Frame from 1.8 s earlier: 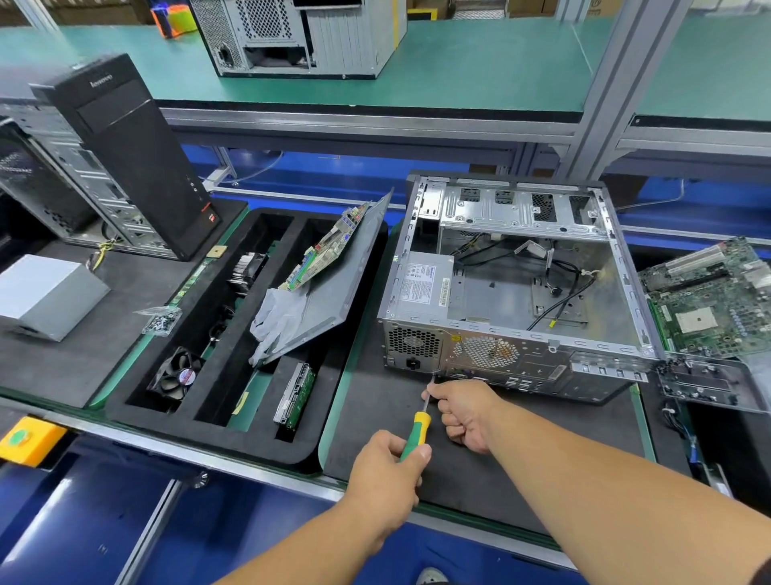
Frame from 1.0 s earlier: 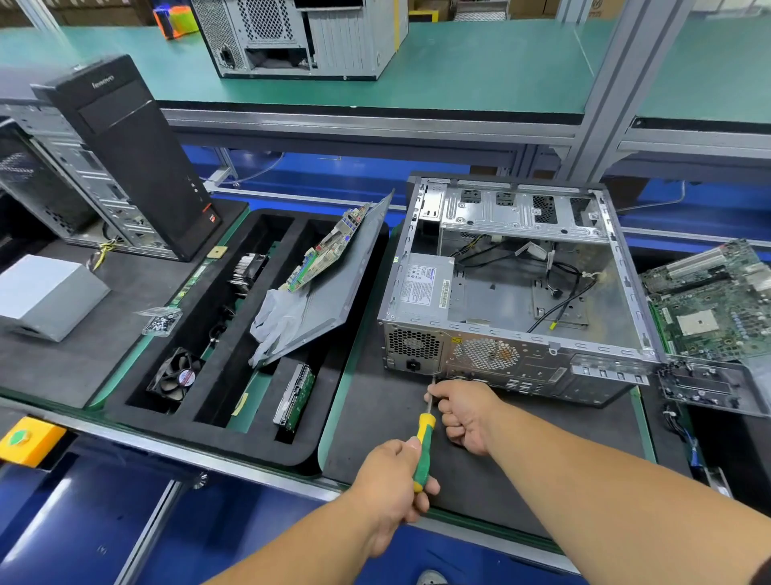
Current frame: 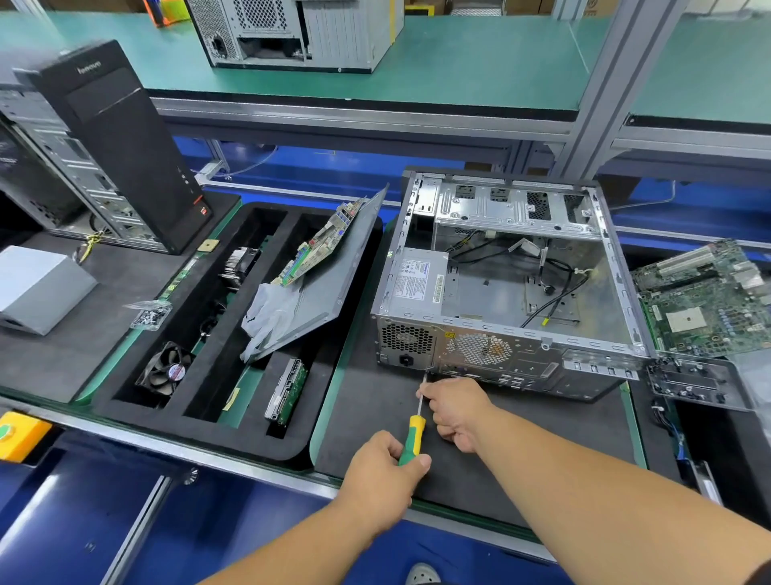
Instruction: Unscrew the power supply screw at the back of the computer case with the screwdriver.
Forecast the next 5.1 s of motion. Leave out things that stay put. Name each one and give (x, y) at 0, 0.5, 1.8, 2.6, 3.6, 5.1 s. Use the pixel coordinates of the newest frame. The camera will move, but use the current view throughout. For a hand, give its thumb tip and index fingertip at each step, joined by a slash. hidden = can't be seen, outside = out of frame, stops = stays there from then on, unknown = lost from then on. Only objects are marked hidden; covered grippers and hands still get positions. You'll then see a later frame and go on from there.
left hand: (424, 455)/(399, 462) (422, 453)/(403, 457) (397, 446)/(414, 458) (421, 451)/(411, 454) (407, 442)/(411, 455) (412, 431)/(413, 448)

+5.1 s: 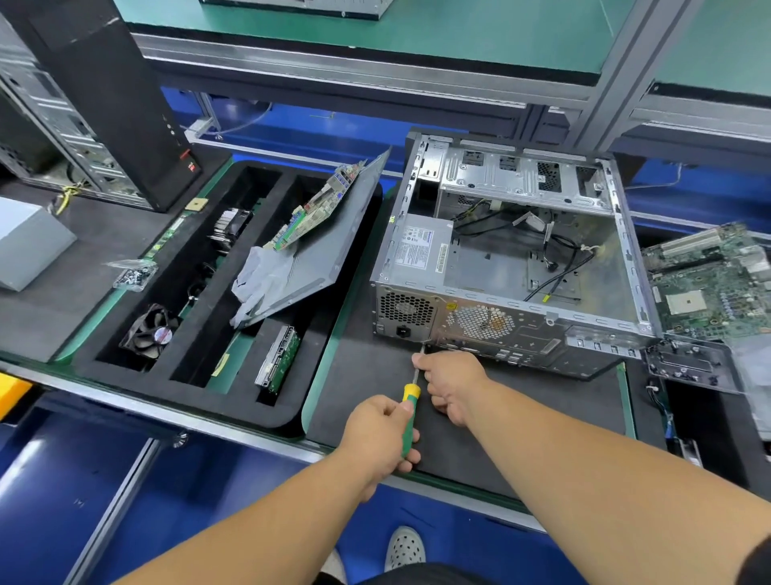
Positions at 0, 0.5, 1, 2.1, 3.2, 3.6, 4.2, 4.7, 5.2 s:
left hand: (406, 402)/(407, 419) (415, 403)/(403, 411) (433, 420)/(395, 414) (431, 443)/(388, 430) (394, 414)/(413, 436) (403, 419)/(412, 435) (404, 415)/(419, 437) (407, 416)/(412, 435) (422, 425)/(415, 438)
right hand: (413, 358)/(421, 366) (414, 359)/(417, 372) (414, 368)/(409, 382) (408, 369)/(415, 381) stops

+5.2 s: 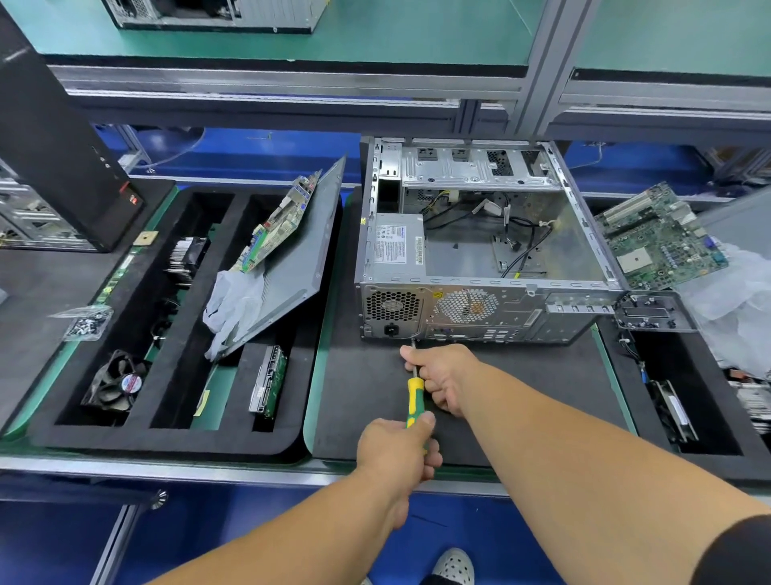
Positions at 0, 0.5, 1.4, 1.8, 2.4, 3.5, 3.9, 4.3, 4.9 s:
green and yellow screwdriver: (416, 394) (412, 395) (414, 393) (409, 392) (409, 395) (410, 406) (402, 414) (476, 410) (644, 341)
left hand: (429, 417)/(423, 432) (427, 409)/(417, 430) (394, 414)/(430, 436) (429, 415)/(413, 429) (422, 403)/(419, 427) (388, 418)/(419, 448) (377, 423)/(399, 451) (448, 417)/(466, 455) (621, 352)/(633, 379)
right hand: (400, 349)/(410, 371) (401, 350)/(408, 371) (404, 350)/(411, 365) (399, 352)/(410, 366) (408, 360)/(416, 364) (422, 340)/(407, 365) (439, 355)/(425, 359) (527, 375)/(520, 375) (699, 300)/(683, 292)

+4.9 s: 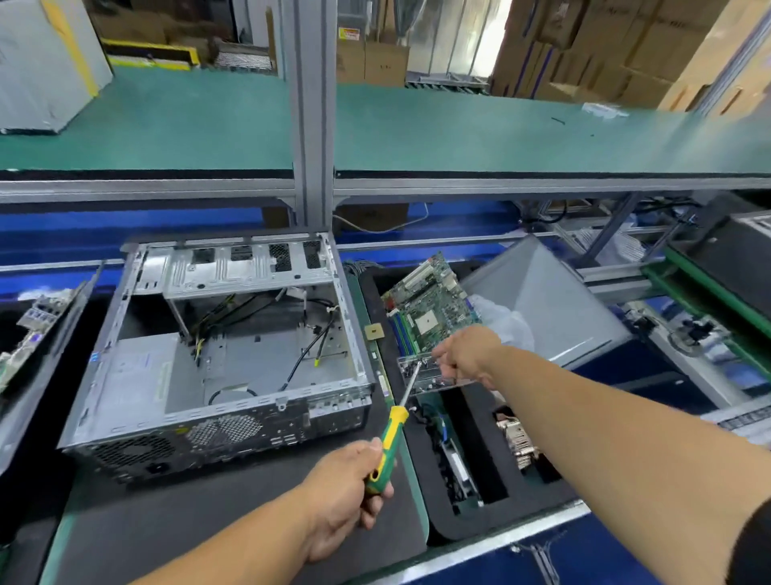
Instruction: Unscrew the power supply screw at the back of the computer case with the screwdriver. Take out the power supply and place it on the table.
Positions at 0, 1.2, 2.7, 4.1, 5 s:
green and yellow screwdriver: (394, 426) (383, 388) (82, 448) (122, 534) (203, 534)
left hand: (375, 443)/(388, 467) (419, 405)/(395, 410) (113, 426)/(134, 441) (134, 540)/(105, 547) (106, 380)/(148, 415)
right hand: (451, 364)/(438, 360) (426, 317)/(411, 310) (119, 376)/(151, 322) (200, 332)/(186, 316) (168, 340)/(174, 318)

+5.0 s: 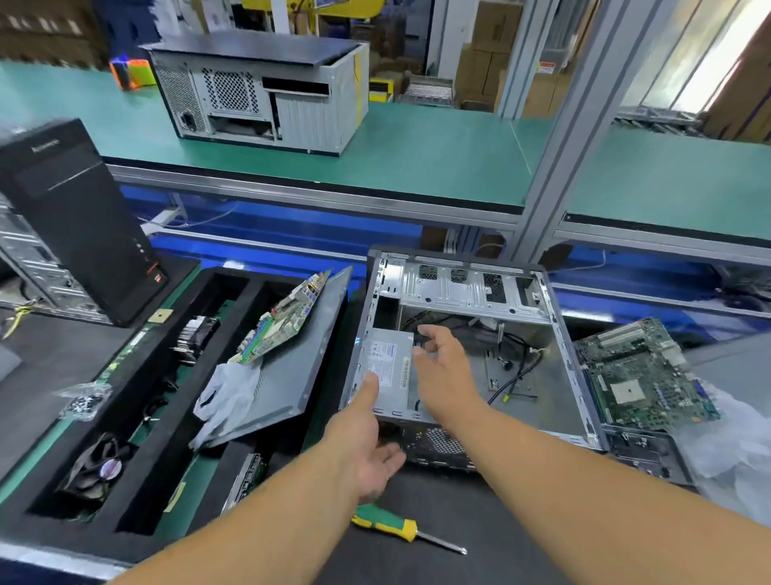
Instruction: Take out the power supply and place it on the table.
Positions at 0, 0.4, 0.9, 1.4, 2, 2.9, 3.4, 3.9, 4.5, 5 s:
grey power supply with white label: (390, 370) (387, 364) (390, 361) (386, 356) stops
left hand: (379, 368)/(383, 402) (392, 374)/(407, 404) (391, 376)/(400, 399) (390, 380)/(400, 402) (389, 378)/(397, 397) (382, 378)/(397, 398) (383, 377)/(396, 400) (387, 382)/(389, 399) (389, 381)/(390, 396) (391, 378)/(399, 397)
right hand: (416, 345)/(419, 327) (384, 360)/(403, 332) (398, 356)/(406, 329) (397, 410)/(395, 319) (404, 410)/(398, 324) (399, 412)/(393, 320) (403, 411)/(393, 319) (402, 415)/(393, 321) (402, 416)/(389, 324) (386, 401)/(390, 316)

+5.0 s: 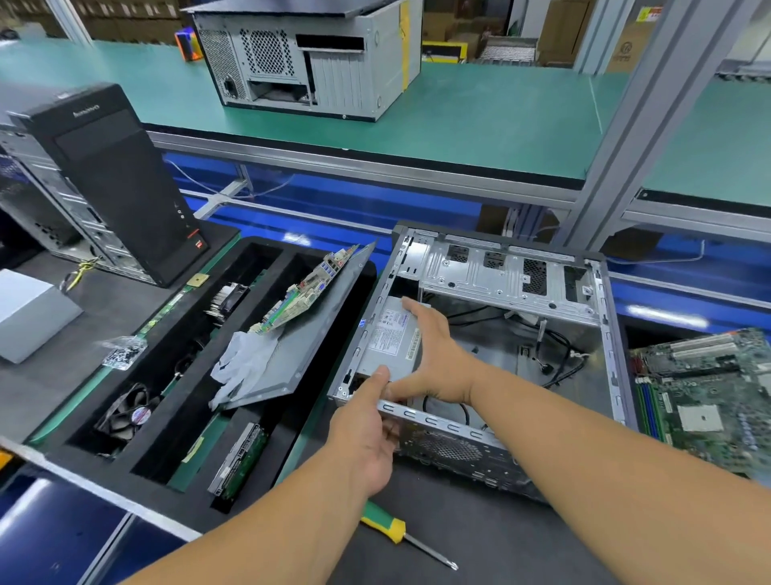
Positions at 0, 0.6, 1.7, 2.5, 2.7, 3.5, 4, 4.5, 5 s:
right hand: (381, 394)/(401, 300) (381, 390)/(411, 298) (389, 390)/(414, 298) (399, 414)/(429, 308) (392, 414)/(427, 312) (390, 418)/(423, 312) (393, 419)/(427, 313) stops

